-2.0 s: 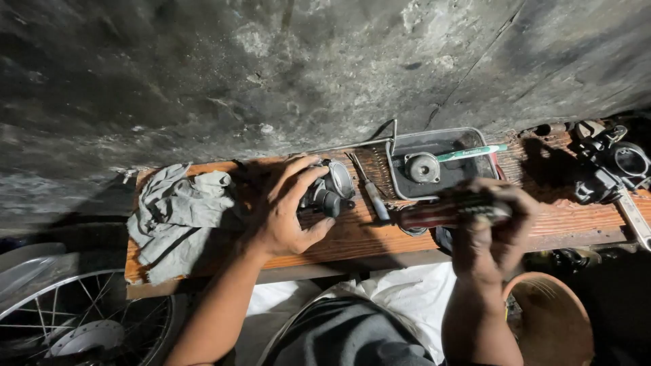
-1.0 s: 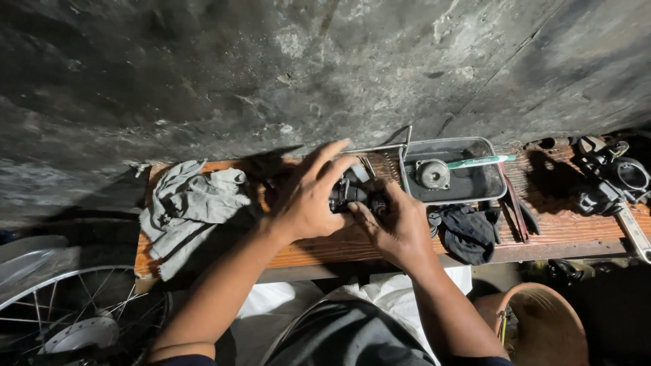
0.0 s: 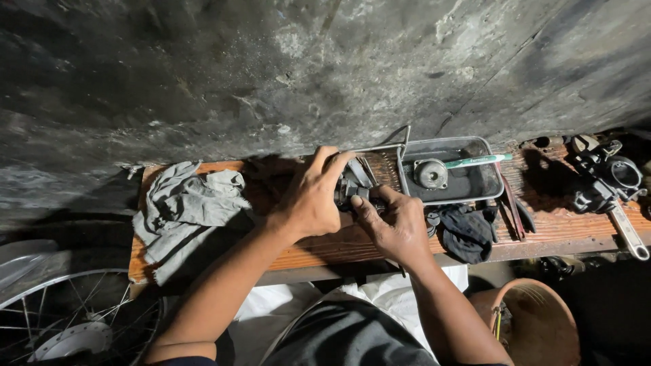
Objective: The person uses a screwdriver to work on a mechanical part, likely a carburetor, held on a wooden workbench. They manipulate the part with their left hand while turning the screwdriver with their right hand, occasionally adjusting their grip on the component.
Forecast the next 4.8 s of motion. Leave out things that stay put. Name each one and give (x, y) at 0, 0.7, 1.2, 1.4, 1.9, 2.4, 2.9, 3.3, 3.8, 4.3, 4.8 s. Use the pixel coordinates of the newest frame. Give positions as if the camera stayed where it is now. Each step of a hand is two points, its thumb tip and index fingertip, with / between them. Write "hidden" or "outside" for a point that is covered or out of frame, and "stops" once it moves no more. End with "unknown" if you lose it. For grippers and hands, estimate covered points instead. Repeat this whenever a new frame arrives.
red and white screwdriver with black grip: (397, 257) (395, 260) (393, 262) (394, 263) (391, 262) (390, 264) (397, 273) (410, 284) (402, 268) (396, 262) (397, 262)
black choke valve with cable: (366, 198) (363, 206) (365, 205) (366, 203) (369, 208) (370, 209) (374, 215) (385, 228) (385, 198) (369, 165) (367, 165)
left hand: (332, 207)/(354, 156) (347, 218)/(348, 163) (343, 218)/(348, 162) (351, 218)/(349, 161) (359, 225)/(349, 158) (333, 244)/(316, 156) (300, 222)/(300, 190) (319, 247)/(319, 237) (353, 147)/(342, 151) (366, 121)/(358, 136) (403, 117)/(411, 115)
right hand: (357, 201)/(364, 204) (352, 215)/(356, 209) (355, 210)/(361, 215) (362, 210)/(363, 220) (359, 213)/(360, 211) (365, 213)/(363, 218) (377, 221)/(374, 229) (396, 231)/(389, 242) (384, 216)/(384, 188) (371, 214)/(374, 185) (375, 215)/(377, 186)

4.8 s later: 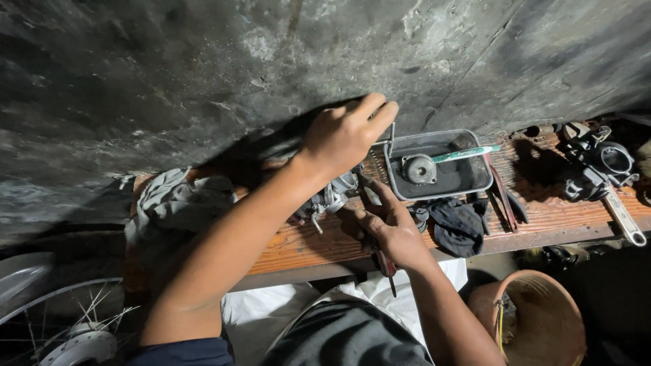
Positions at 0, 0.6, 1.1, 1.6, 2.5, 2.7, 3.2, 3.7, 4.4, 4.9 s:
red and white screwdriver with black grip: (384, 259) (391, 249) (415, 246) (425, 248) (424, 218) (403, 211) (397, 200) (396, 203) (379, 208) (378, 186)
left hand: (382, 114)/(390, 112) (334, 214)/(317, 155) (331, 216)/(318, 160) (351, 217)/(313, 160) (349, 225)/(314, 173) (351, 218)/(333, 176) (350, 212)/(335, 177) (351, 208)/(332, 173) (353, 209)/(330, 169) (345, 230)/(335, 166)
right hand: (361, 214)/(362, 184) (405, 206)/(395, 187) (461, 214)/(448, 207) (484, 227)/(474, 221) (503, 212)/(495, 202) (471, 205)/(462, 194) (459, 173)/(445, 167) (454, 188)/(442, 184) (412, 219)/(388, 201) (434, 176)/(422, 154)

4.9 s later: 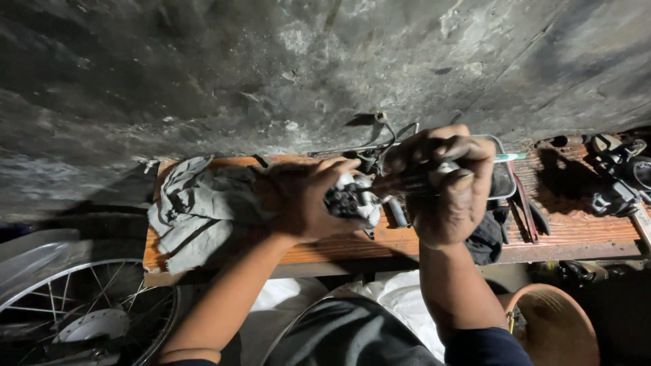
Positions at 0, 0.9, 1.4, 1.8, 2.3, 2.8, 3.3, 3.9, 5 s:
red and white screwdriver with black grip: (409, 184) (407, 180) (438, 195) (455, 200) (450, 194) (449, 197) (448, 195) (434, 178) (470, 180)
right hand: (469, 177)/(456, 155) (486, 180)/(451, 186) (514, 204)/(470, 196) (532, 202)/(501, 189) (522, 189)/(493, 180) (528, 195)/(496, 186) (522, 194)/(484, 193) (509, 167)/(493, 156) (558, 168)/(522, 166)

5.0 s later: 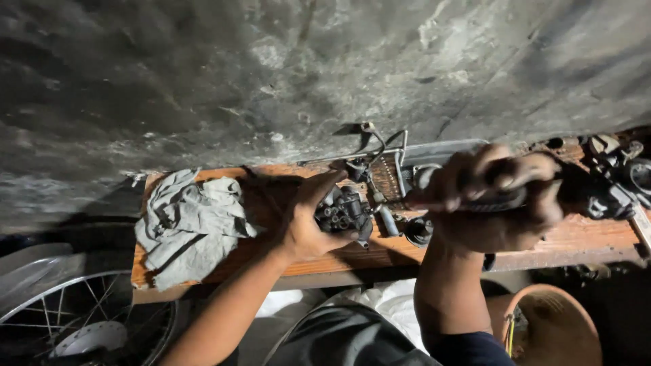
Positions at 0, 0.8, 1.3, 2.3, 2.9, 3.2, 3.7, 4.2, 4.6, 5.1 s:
metal carburetor body: (342, 211) (342, 211) (342, 211) (339, 204) (342, 205) (342, 204) (343, 205) (336, 205) (328, 205) (327, 205)
red and white screwdriver with black grip: (453, 200) (424, 197) (418, 188) (401, 177) (404, 171) (402, 172) (420, 184) (420, 197) (419, 205) (414, 201)
left hand: (359, 234)/(343, 175) (362, 237)/(348, 173) (358, 233)/(343, 174) (357, 225)/(340, 170) (355, 223)/(343, 174) (358, 223)/(343, 172) (356, 230)/(343, 168) (351, 231)/(336, 163) (345, 220)/(326, 176) (344, 216)/(323, 175)
right hand: (545, 189)/(506, 187) (502, 196)/(472, 183) (437, 169)/(467, 169) (462, 160)/(460, 160) (461, 157)/(452, 159) (461, 167)/(448, 174) (467, 176)/(447, 173) (478, 210)/(449, 171) (469, 228)/(465, 188) (442, 216)/(454, 184)

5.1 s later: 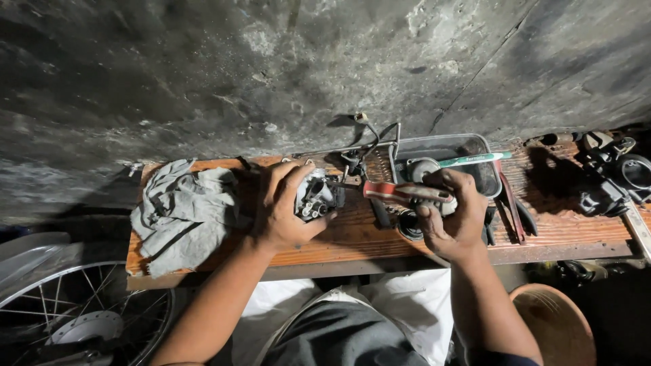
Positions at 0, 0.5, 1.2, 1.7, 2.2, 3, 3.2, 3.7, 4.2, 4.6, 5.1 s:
red and white screwdriver with black grip: (401, 192) (396, 189) (402, 212) (405, 197) (401, 171) (411, 175) (411, 175) (410, 168) stops
left hand: (332, 207)/(311, 165) (336, 206)/(317, 176) (340, 210)/(327, 186) (341, 205)/(325, 184) (328, 196)/(314, 177) (338, 196)/(326, 180) (340, 194)/(326, 178) stops
right hand: (427, 206)/(441, 175) (420, 199)/(430, 171) (431, 229)/(447, 200) (435, 209)/(439, 179) (425, 178)/(419, 150) (437, 188)/(452, 148) (433, 190)/(450, 148) (431, 180)/(449, 140) (424, 185)/(455, 140) (434, 180)/(457, 144) (439, 176)/(454, 143)

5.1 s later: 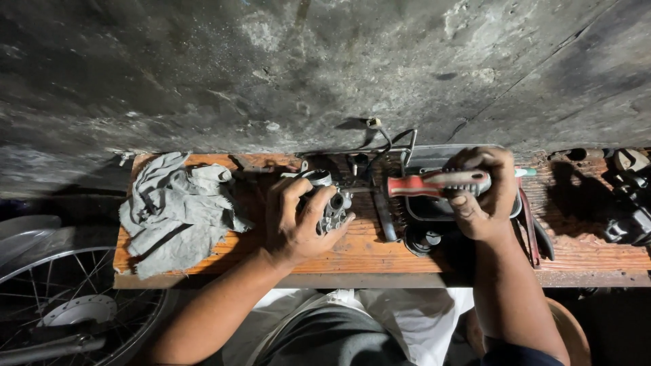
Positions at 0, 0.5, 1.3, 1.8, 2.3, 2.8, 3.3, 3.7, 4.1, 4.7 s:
right hand: (457, 199)/(477, 163) (460, 198)/(469, 160) (453, 202)/(480, 162) (476, 212)/(469, 165) (448, 213)/(474, 162) (442, 210)/(474, 163) (456, 203)/(482, 163) (456, 211)/(473, 158) (441, 203)/(476, 164) (447, 205)/(477, 156)

